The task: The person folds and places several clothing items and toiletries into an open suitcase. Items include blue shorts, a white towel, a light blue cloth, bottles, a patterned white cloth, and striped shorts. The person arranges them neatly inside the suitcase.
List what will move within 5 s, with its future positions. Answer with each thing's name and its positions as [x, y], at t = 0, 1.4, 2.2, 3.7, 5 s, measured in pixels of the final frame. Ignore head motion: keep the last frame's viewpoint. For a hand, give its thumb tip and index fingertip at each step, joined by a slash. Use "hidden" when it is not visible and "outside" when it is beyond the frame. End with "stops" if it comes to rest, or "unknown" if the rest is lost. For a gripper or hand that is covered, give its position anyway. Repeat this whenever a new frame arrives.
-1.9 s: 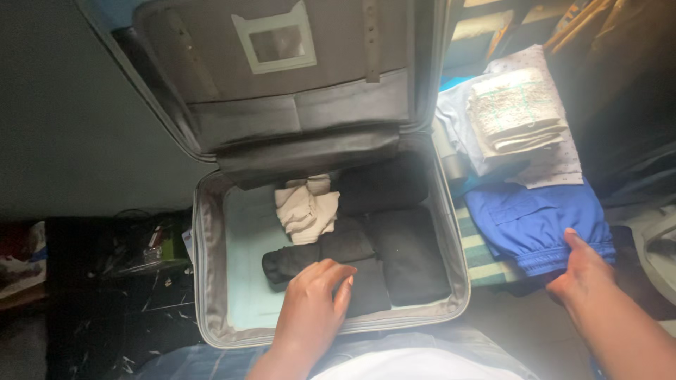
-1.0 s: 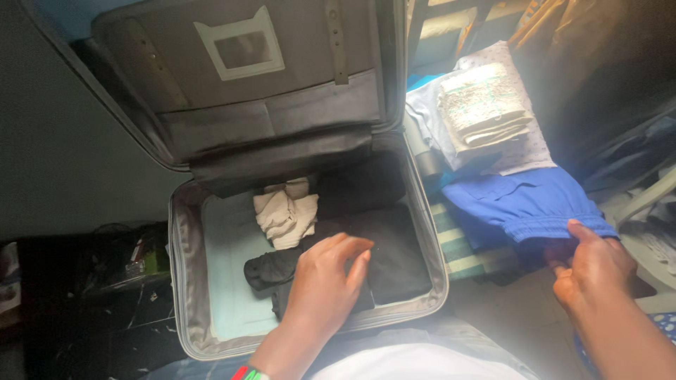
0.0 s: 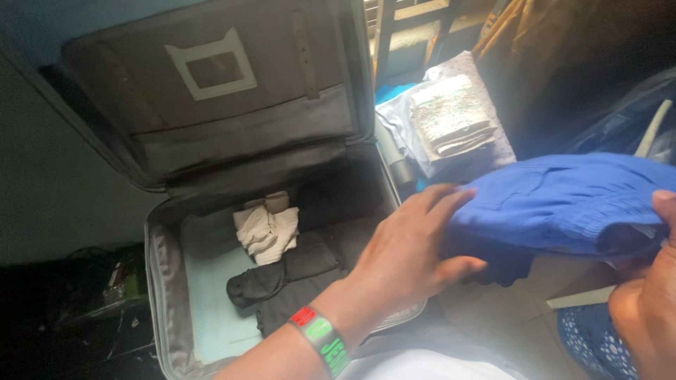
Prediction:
blue shorts: [560, 206] [521, 239] [546, 108] [420, 256] [413, 236]
left hand: [476, 267]/[471, 193] [472, 232]/[464, 188] unknown
right hand: [651, 199]/[639, 193] [581, 197]/[569, 187] [519, 187]/[519, 111] [448, 289]/[444, 293] [437, 299]/[434, 242]

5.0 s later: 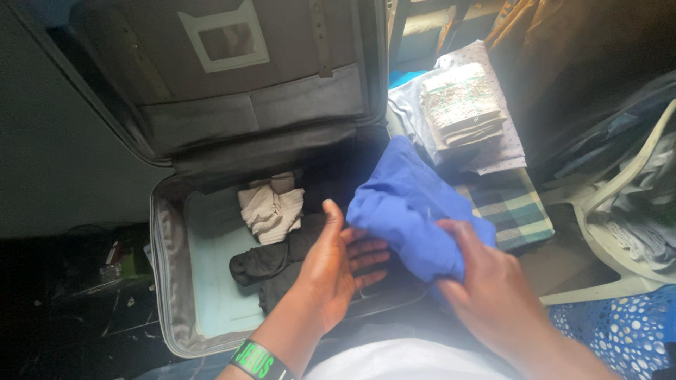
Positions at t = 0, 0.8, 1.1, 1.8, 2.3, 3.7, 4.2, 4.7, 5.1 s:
blue shorts: [417, 216] [406, 251] [390, 229] [362, 195] [365, 207] [332, 355] [290, 359] [274, 299] [293, 235]
left hand: [332, 206]/[379, 230] [340, 212]/[398, 215] [355, 206]/[382, 203] [325, 172]/[350, 165] [276, 192]/[342, 175] [265, 360]/[283, 331] [214, 357]/[242, 332] [214, 322]/[213, 270] [255, 263]/[232, 228]
right hand: [439, 278]/[438, 223] [424, 234]/[403, 232] [417, 275]/[435, 226] [470, 234]/[451, 245] [442, 225]/[418, 210] [389, 296]/[384, 312] [347, 298]/[363, 280] [322, 247]/[331, 251] [325, 176]/[325, 184]

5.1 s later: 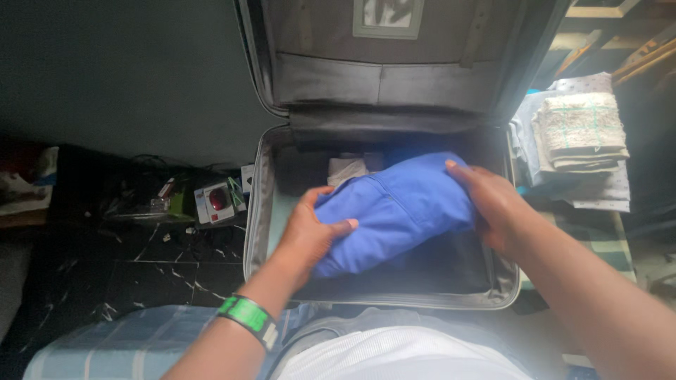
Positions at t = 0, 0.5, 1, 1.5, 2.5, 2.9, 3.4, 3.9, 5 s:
blue shorts: [394, 213] [438, 219] [454, 208] [449, 206] [450, 209] [464, 213] stops
white towel with green grid lines: [581, 131] [581, 131] [581, 131] [581, 131] [581, 131] [581, 131] [573, 136] [574, 144] [583, 150]
left hand: [359, 228]/[337, 190] [422, 248]/[389, 226] [447, 253]/[430, 223] [437, 261]/[413, 210] [432, 283]/[432, 210] [441, 255]/[429, 210] [437, 243]/[433, 225] [435, 242]/[431, 225] [435, 248]/[429, 231]
right hand: [449, 164]/[437, 173] [458, 146]/[478, 137] [452, 215]/[471, 178] [445, 233]/[457, 182] [447, 278]/[448, 208] [547, 165]/[551, 161] [576, 134]/[567, 93] [587, 145]/[577, 128] [586, 134]/[579, 114]

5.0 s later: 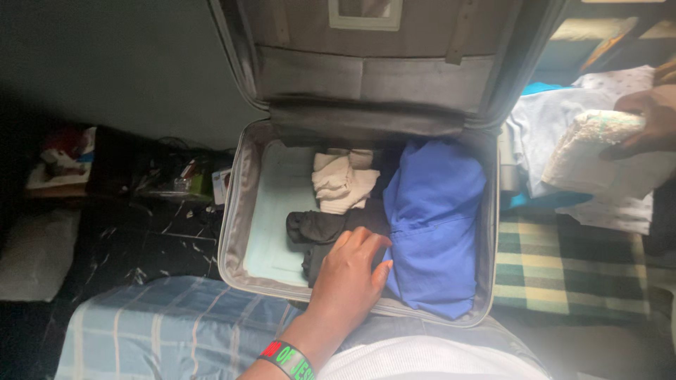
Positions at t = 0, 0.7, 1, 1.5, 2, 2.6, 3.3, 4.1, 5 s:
white towel with green grid lines: [602, 153] [564, 213] [447, 267] [413, 277] [416, 290] [419, 292] stops
left hand: [389, 266]/[386, 246] [403, 234]/[408, 234] [397, 240]/[417, 237] [378, 254]/[396, 246] [388, 262]/[402, 252] [391, 264]/[406, 252] [396, 266]/[409, 254] stops
right hand: [605, 136]/[602, 109] [574, 234]/[564, 193] [457, 250]/[458, 226] [425, 264]/[426, 240] [437, 271]/[428, 254] [439, 272]/[427, 254] [444, 275]/[431, 256] [447, 274]/[435, 256] [462, 260]/[433, 255]

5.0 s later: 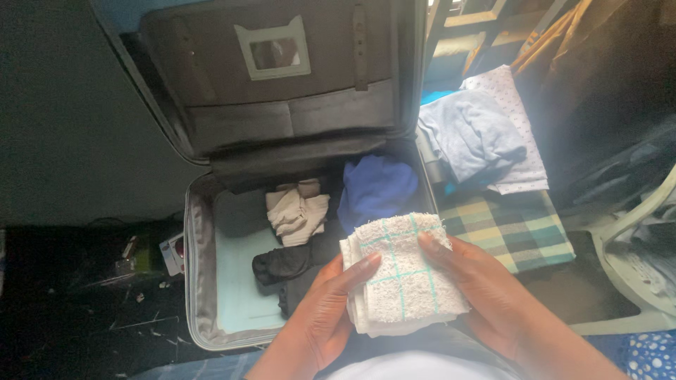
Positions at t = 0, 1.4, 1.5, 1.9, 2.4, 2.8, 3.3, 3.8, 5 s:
white towel with green grid lines: [404, 273] [416, 302] [419, 300] [338, 263] [310, 209] [314, 202] [315, 195] stops
left hand: [376, 258]/[381, 246] [400, 309]/[404, 276] [401, 309]/[402, 276] [313, 268]/[308, 248] [283, 211]/[278, 195] [294, 200]/[291, 186] [294, 192]/[282, 178] [318, 236]/[308, 184] [321, 232]/[320, 191]
right hand: [427, 237]/[404, 243] [414, 299]/[412, 279] [418, 305]/[413, 280] [355, 264]/[365, 247] [322, 209]/[334, 193] [321, 225]/[319, 207] [317, 238]/[308, 193] [325, 240]/[313, 193] [349, 240]/[338, 207]

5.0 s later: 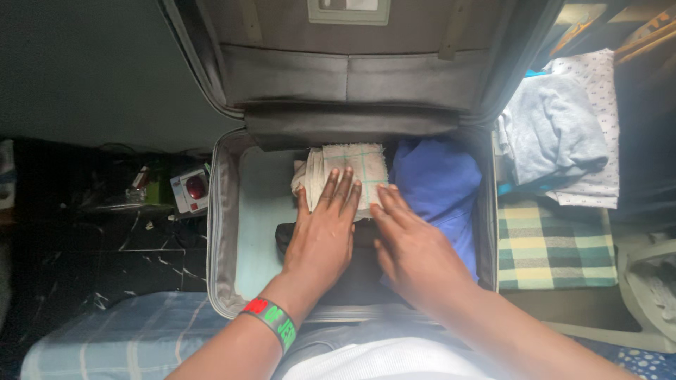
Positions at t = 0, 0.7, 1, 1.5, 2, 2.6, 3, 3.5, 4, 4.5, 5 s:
light blue cloth: [551, 129] [551, 129] [551, 129] [542, 128] [563, 123] [572, 212] [551, 235] [479, 249] [448, 296] [435, 297] [440, 299]
left hand: [350, 227]/[356, 181] [368, 249]/[374, 210] [370, 255]/[378, 228] [371, 262]/[376, 240] [375, 250]/[379, 233] [481, 230]/[473, 210] [449, 242]/[442, 224] [423, 237]/[408, 219] [418, 249]/[429, 234] [414, 258]/[425, 232] [425, 267]/[422, 236]
right hand: [385, 247]/[377, 205] [553, 181]/[556, 171] [590, 161]/[593, 154] [564, 122]/[569, 135] [586, 174]/[584, 146] [587, 214]/[578, 179] [589, 217]/[564, 183] [517, 239]/[484, 207] [472, 279]/[442, 232] [461, 273]/[423, 240] [451, 255]/[432, 237]

